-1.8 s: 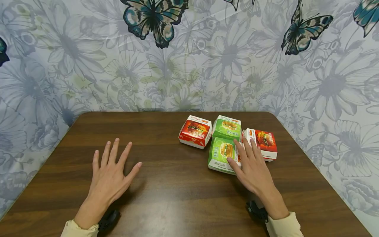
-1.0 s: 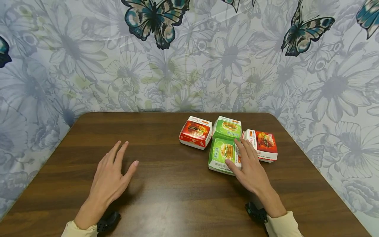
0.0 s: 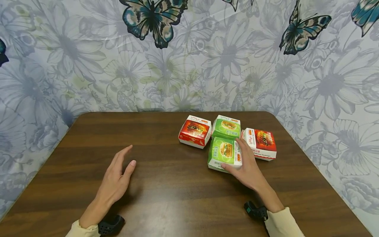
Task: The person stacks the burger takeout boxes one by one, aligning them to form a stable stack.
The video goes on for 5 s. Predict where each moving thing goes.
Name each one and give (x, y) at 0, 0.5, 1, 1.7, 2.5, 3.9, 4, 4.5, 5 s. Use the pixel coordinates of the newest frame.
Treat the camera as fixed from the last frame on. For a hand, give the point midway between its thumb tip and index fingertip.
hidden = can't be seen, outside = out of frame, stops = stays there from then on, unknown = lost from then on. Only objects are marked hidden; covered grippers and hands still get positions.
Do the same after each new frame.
left hand: (132, 154) (136, 156) (138, 157) (144, 161) (145, 161) (147, 163) stops

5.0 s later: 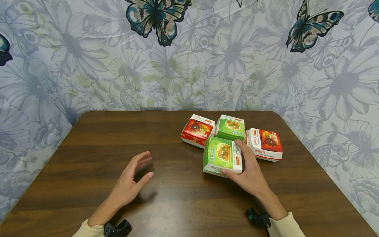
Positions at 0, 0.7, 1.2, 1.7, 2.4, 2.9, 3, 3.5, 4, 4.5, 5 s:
green and white burger box: (223, 157) (220, 159) (219, 160) (217, 161) (215, 163) (212, 165) (212, 165) (211, 166) (210, 167) (208, 169) (207, 170)
right hand: (229, 156) (227, 158) (225, 159) (224, 160) (220, 162) (218, 164) (218, 164) (216, 165) (215, 166) (213, 168) (211, 169)

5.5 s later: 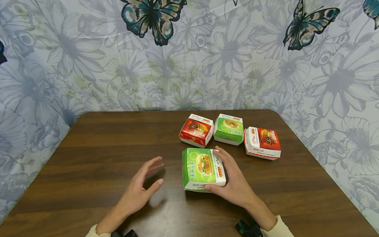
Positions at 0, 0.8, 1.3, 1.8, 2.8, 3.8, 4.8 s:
green and white burger box: (204, 170) (200, 172) (199, 174) (197, 175) (197, 177) (195, 178) (195, 180)
left hand: (161, 170) (165, 172) (170, 176) (173, 177) (179, 177) stops
right hand: (207, 170) (205, 171) (202, 173) (201, 175) (201, 176) unknown

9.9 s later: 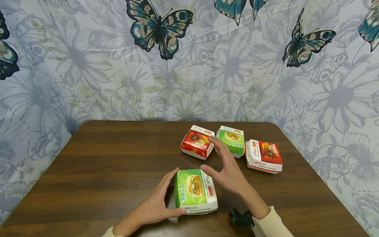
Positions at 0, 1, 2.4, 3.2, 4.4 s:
right hand: (205, 153) (206, 149) (208, 143) (207, 142) (206, 137)

